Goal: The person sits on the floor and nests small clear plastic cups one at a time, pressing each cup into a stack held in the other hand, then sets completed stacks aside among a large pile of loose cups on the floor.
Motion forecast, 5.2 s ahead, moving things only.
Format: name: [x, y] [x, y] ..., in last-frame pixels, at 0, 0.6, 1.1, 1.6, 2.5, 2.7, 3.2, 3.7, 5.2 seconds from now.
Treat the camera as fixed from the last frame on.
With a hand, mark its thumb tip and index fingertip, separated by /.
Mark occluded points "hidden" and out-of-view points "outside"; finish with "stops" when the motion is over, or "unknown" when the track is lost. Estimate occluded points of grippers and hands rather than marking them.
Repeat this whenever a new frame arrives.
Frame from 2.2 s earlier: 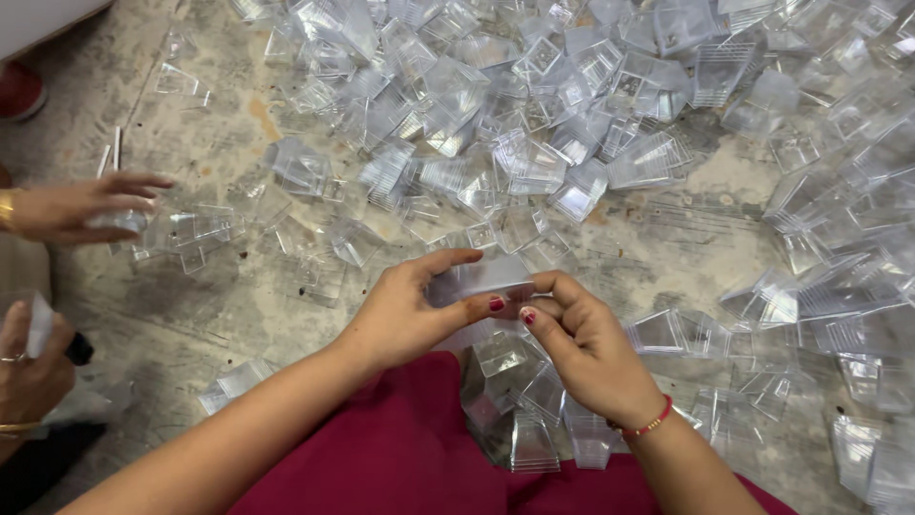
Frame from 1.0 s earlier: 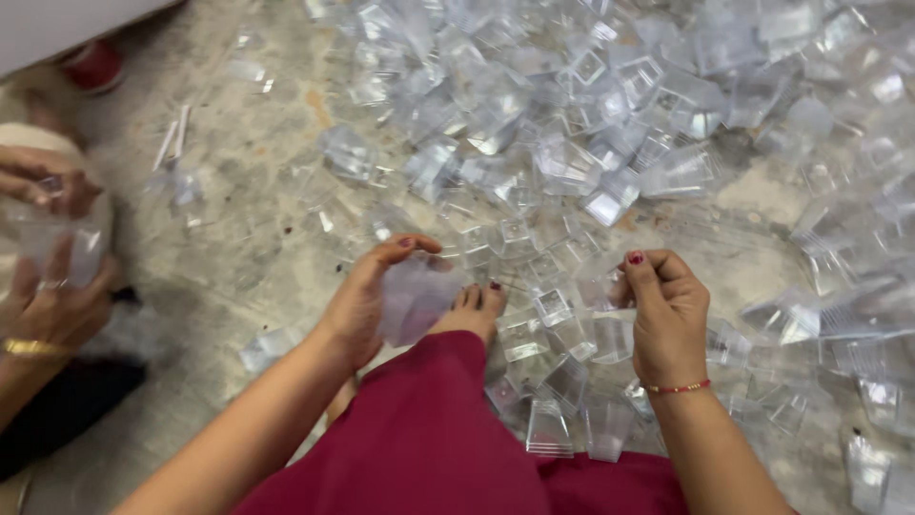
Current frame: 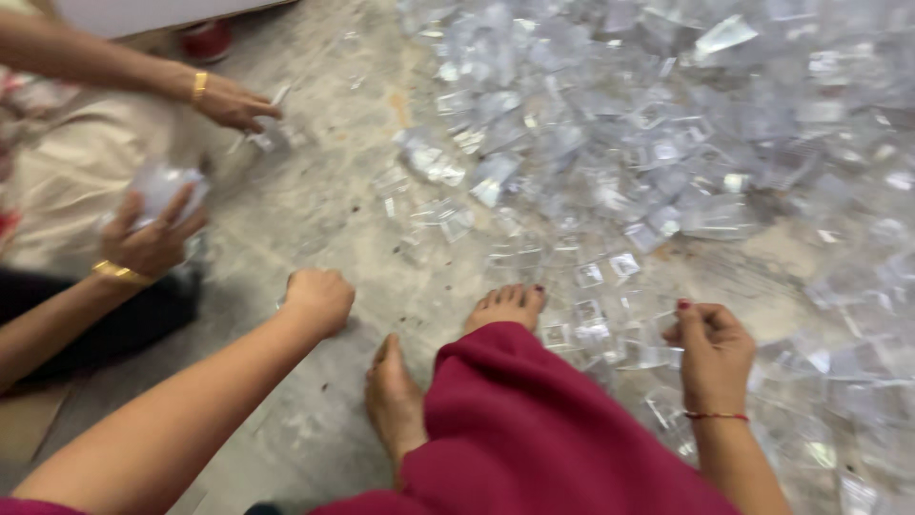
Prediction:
stack of clear plastic cups: hidden hidden [553, 385] [526, 369] [552, 357] [533, 369] [563, 324] [560, 321] [501, 309]
clear ribbed plastic cup: [715, 215] [715, 215] [717, 223] [707, 259] [616, 310] [668, 298] [618, 290] [620, 294] [654, 290]
left hand: [332, 307]/[335, 304] [543, 297]/[547, 250] [575, 382]/[578, 359] [546, 386]/[542, 310] [592, 332]/[576, 345] [581, 353]/[554, 331] [594, 334]/[575, 294] [596, 320]/[580, 303] [520, 286]/[524, 277]
right hand: [685, 307]/[680, 315] [643, 320]/[634, 294] [744, 225]/[767, 217] [731, 276]/[728, 276] [647, 332]/[631, 330] [707, 314]/[689, 315] [654, 327]/[633, 322] [659, 322]/[630, 320] [679, 301]/[660, 298]

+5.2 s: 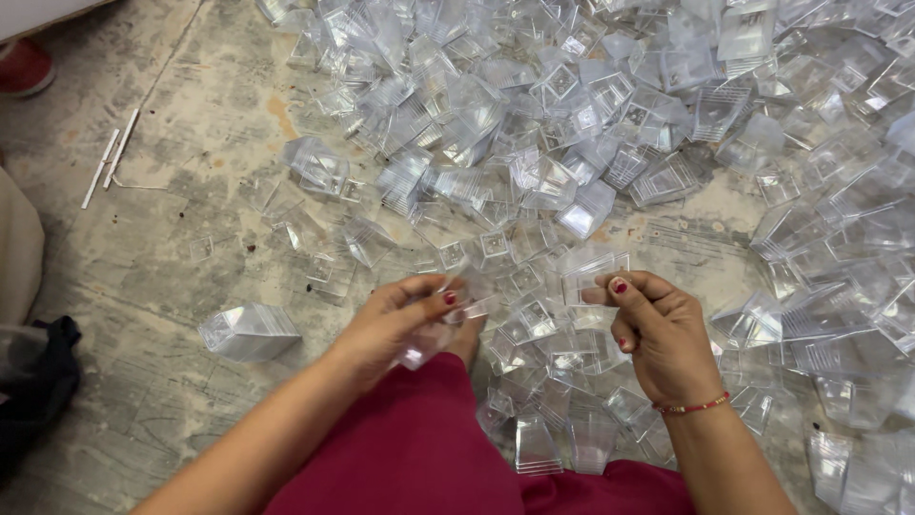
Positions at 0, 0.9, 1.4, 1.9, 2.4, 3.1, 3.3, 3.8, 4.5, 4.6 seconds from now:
stack of clear plastic cups: [433, 329] [471, 331] [465, 343] [447, 332] [428, 323] [457, 334] [442, 320] [507, 317] [535, 332] [537, 334]
clear ribbed plastic cup: [593, 279] [526, 299] [494, 329] hidden hidden hidden hidden hidden hidden hidden
left hand: [447, 301]/[455, 284] [495, 350]/[505, 276] [478, 350]/[504, 296] [325, 382]/[329, 344] [426, 281]/[459, 261] [454, 280]/[482, 298] [437, 270]/[460, 281] [527, 307]/[520, 260] [547, 349]/[541, 300] [545, 345]/[541, 297]
right hand: [622, 284]/[602, 282] [538, 325]/[525, 331] [541, 325]/[505, 334] [551, 279]/[567, 243] [614, 280]/[639, 274] [551, 269]/[549, 258] [546, 213]/[535, 171] [593, 277]/[593, 282] [584, 368]/[565, 345] [577, 363]/[557, 342]

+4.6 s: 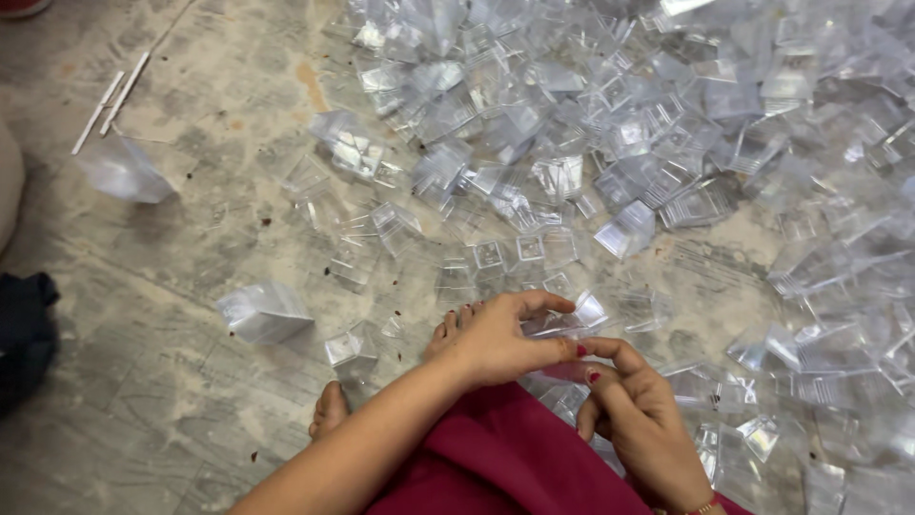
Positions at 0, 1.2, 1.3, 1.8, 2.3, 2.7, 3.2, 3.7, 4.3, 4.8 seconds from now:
stack of clear plastic cups: [560, 343] [535, 322] [538, 326] [533, 336] [568, 333] [561, 335] [570, 344] [394, 317] [300, 369] [230, 409]
clear ribbed plastic cup: [626, 229] [626, 229] [639, 222] [653, 302] [599, 326] [614, 333] [633, 332] hidden hidden hidden
left hand: [577, 356]/[567, 306] [517, 276]/[558, 278] [505, 282]/[552, 275] [538, 299]/[563, 277] [590, 343]/[580, 288] [590, 340]/[587, 282] [596, 355]/[601, 296] [410, 276]/[429, 257] [307, 400]/[288, 363] [491, 310]/[479, 283]
right hand: [598, 376]/[576, 353] [654, 264]/[639, 222] [657, 259]/[656, 236] [690, 303]/[677, 303] [619, 351]/[596, 345] [642, 353]/[619, 341] [653, 352]/[628, 342] [737, 363]/[706, 349] [679, 376]/[670, 363] [643, 322]/[665, 309]

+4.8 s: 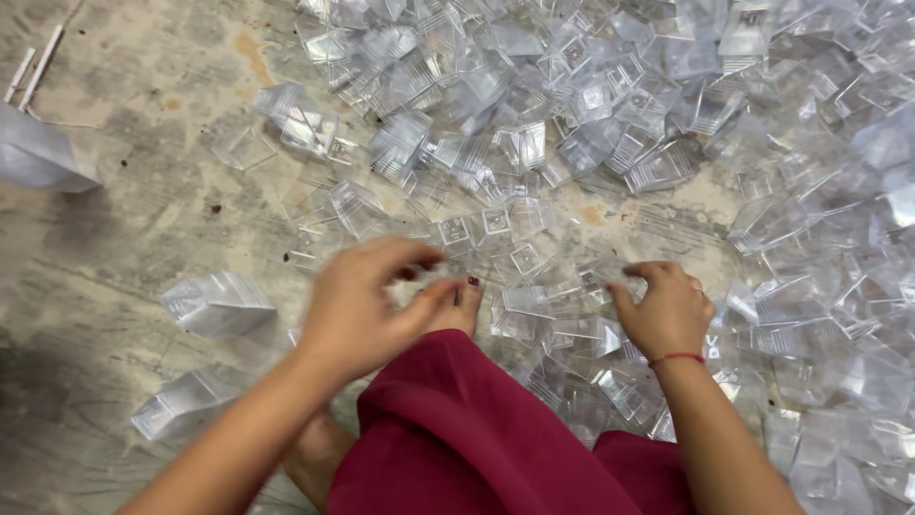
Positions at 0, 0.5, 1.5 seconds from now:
clear ribbed plastic cup: [522, 312] [550, 326] [521, 311]
left hand: [454, 283]/[441, 256] [576, 332]/[574, 298] [505, 262]/[546, 261]
right hand: [612, 287]/[633, 273] [609, 308]/[603, 303] [716, 324]/[743, 308]

